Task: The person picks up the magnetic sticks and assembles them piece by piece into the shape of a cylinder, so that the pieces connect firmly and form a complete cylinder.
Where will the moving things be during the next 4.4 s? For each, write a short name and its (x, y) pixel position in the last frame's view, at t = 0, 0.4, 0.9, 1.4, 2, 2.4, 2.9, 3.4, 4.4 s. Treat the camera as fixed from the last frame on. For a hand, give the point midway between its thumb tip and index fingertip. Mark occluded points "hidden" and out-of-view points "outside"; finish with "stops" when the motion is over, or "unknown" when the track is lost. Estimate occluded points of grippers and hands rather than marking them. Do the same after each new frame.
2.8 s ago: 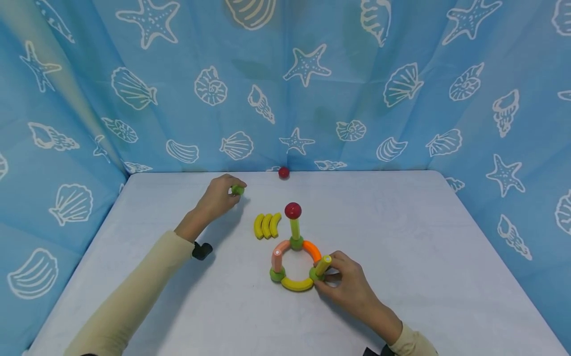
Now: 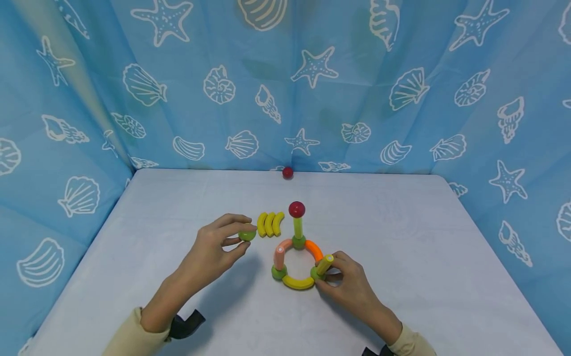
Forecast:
green magnetic ball: (247, 233) (261, 238) (281, 244) (283, 247) (283, 245) (283, 245) (284, 243) (289, 232) (290, 229)
left hand: (260, 236) (273, 241) (292, 248) (294, 252) (283, 250) (284, 267) (286, 266) (287, 256) (291, 251)
right hand: (320, 273) (320, 273) (319, 273) (319, 274) (319, 273) (320, 273) (322, 279) (319, 289) (316, 289)

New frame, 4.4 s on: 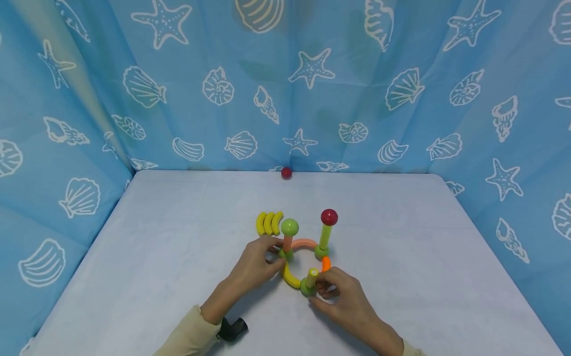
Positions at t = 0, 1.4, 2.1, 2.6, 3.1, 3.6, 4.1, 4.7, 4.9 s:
green magnetic ball: (289, 227) (290, 251) (300, 253) stops
curved yellow magnetic stick: (260, 223) (260, 223) (260, 223) (261, 223) (258, 225) (253, 229) (251, 230) (253, 234) (256, 233)
left hand: (290, 250) (287, 272) (264, 231) (265, 216) (265, 219) (261, 224) (260, 225) (263, 228) (265, 228)
right hand: (315, 287) (327, 276) (332, 273) stops

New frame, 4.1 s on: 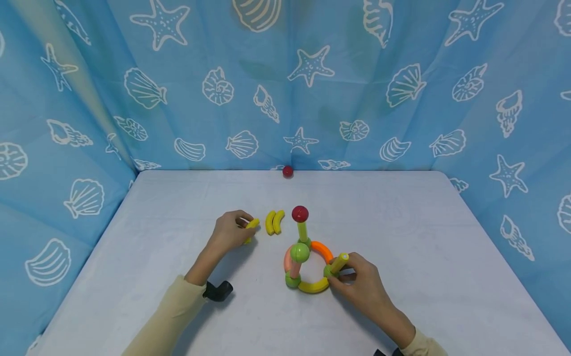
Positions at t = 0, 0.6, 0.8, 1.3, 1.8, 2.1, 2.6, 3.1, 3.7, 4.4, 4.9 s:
curved yellow magnetic stick: (251, 229) (253, 232) (255, 232) (264, 230) (273, 228) (278, 227) (283, 226) (287, 225) stops
left hand: (261, 224) (264, 227) (266, 227) (275, 226) (283, 222) (287, 221) (291, 222) stops

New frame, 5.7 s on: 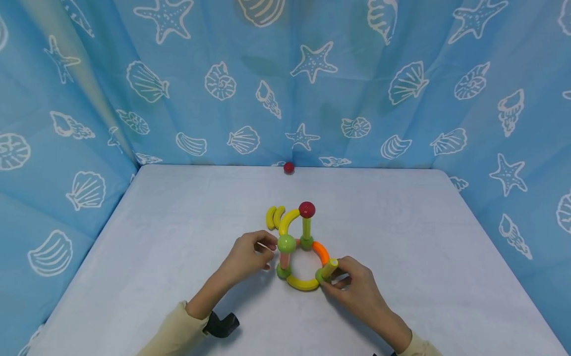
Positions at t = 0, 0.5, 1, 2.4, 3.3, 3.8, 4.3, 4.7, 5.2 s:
magnetic ring assembly with upright sticks: (305, 257) (306, 257) (308, 254) (312, 251) stops
green magnetic ball: (286, 244) (287, 243) (288, 232) (300, 215) (310, 212) (323, 208) stops
curved yellow magnetic stick: (286, 221) (288, 220) (300, 212) (322, 210) (335, 215) (345, 221) stops
left hand: (282, 245) (290, 264) (288, 255) (305, 278) (301, 270) (295, 255) (295, 252) (295, 252) (279, 252)
right hand: (326, 275) (327, 276) (324, 282) (340, 250) (334, 259) (332, 268) stops

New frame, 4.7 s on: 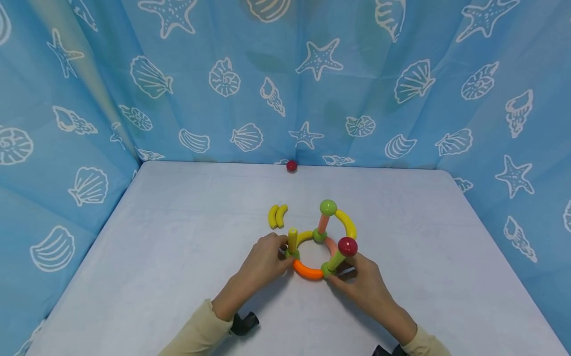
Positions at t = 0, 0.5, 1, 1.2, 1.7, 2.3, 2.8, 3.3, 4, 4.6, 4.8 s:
left hand: (298, 251) (281, 251) (262, 227) (261, 219) (262, 196) (271, 181) (280, 177) (293, 174) (301, 169) stops
right hand: (332, 267) (332, 266) (333, 265) (333, 265) (333, 265) (333, 265) (334, 265) (336, 266) (358, 225) (353, 219) (352, 217)

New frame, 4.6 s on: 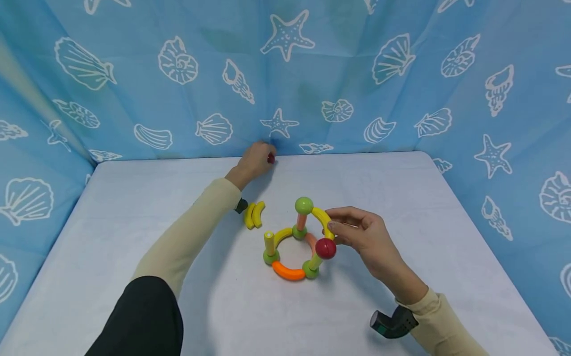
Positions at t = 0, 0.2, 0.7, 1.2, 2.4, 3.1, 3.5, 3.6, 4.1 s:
red magnetic ball: (270, 158) (269, 158) (262, 159) (247, 170) (215, 194) (221, 218) (234, 228) (238, 230) (261, 229)
left hand: (279, 161) (277, 161) (272, 163) (259, 174) (228, 196) (234, 221) (247, 230) (251, 232) (271, 232)

